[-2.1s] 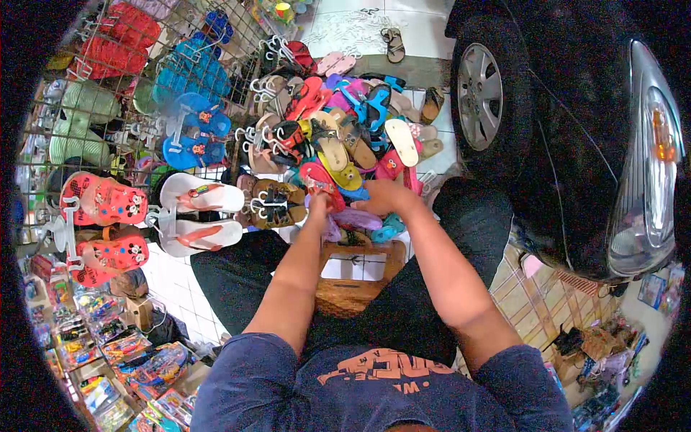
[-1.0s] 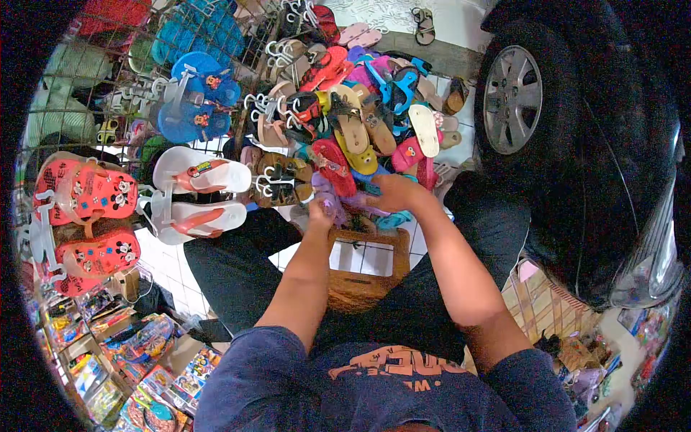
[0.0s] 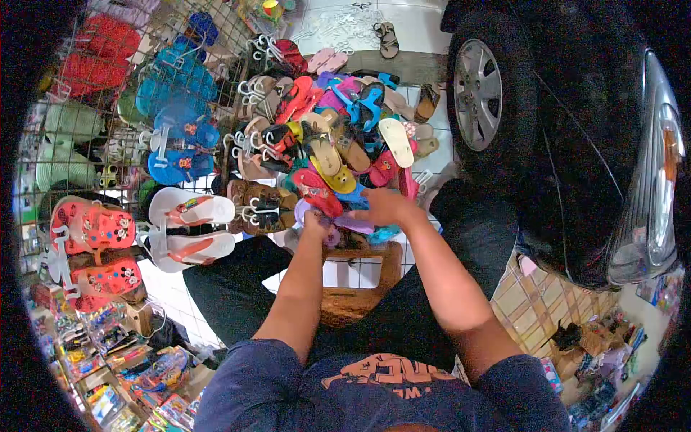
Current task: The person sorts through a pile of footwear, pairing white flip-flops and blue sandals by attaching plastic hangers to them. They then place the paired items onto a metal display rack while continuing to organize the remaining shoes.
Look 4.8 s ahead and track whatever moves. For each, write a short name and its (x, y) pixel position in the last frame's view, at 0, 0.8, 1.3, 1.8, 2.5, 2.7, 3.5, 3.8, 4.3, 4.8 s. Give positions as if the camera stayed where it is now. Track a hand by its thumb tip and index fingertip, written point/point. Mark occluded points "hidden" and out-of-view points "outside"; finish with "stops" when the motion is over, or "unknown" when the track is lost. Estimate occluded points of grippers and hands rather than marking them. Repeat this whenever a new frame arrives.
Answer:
blue cartoon flip-flop: (353, 198) (353, 198) (353, 198) (353, 198) (353, 198) (353, 198) (353, 198) (348, 200) (368, 227) (327, 120)
left hand: (316, 207)/(321, 207) (333, 166)/(317, 171) (322, 162)/(331, 164) (327, 170)/(334, 172) (304, 260)/(298, 227) (311, 254)/(307, 224) (323, 253)/(322, 229) (322, 252)/(319, 228) stops
right hand: (355, 216)/(361, 197) (349, 213)/(362, 198) (350, 213)/(366, 199) (348, 214)/(362, 195) (361, 224)/(376, 212) (365, 224)/(373, 214) (378, 211)/(391, 201) (365, 215)/(382, 205) (383, 215)/(392, 206) (345, 150)/(350, 130)

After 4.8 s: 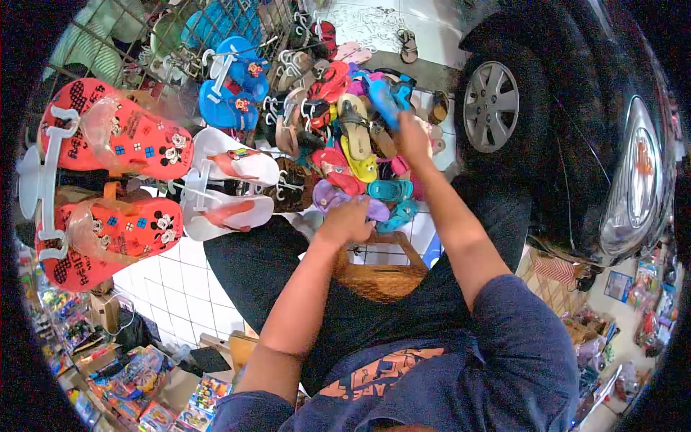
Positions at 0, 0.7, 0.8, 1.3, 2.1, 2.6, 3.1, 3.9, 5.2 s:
blue cartoon flip-flop: (383, 103) (380, 119) stops
teal child's sandal: (390, 190) (390, 190) (390, 190) (390, 190) (392, 191) (396, 194) (419, 179) (475, 217) (441, 222)
teal child's sandal: (398, 216) (398, 216) (398, 216) (398, 216) (393, 224) (404, 223) (408, 211) (431, 228) (402, 230)
left hand: (370, 224)/(364, 198) (372, 224)/(365, 204) (371, 225)/(366, 205) (369, 227)/(363, 207) (370, 227)/(365, 208) (366, 226)/(361, 209) (371, 234)/(368, 206) (417, 272)/(419, 243) (391, 230)/(388, 212)
right hand: (393, 133)/(401, 115) (394, 192)/(403, 185) (385, 203)/(388, 194) (397, 195)/(401, 196) (390, 207)/(399, 200) (402, 194)/(401, 197) (412, 183)/(404, 191) (449, 210)/(433, 214) (409, 238)/(405, 232)

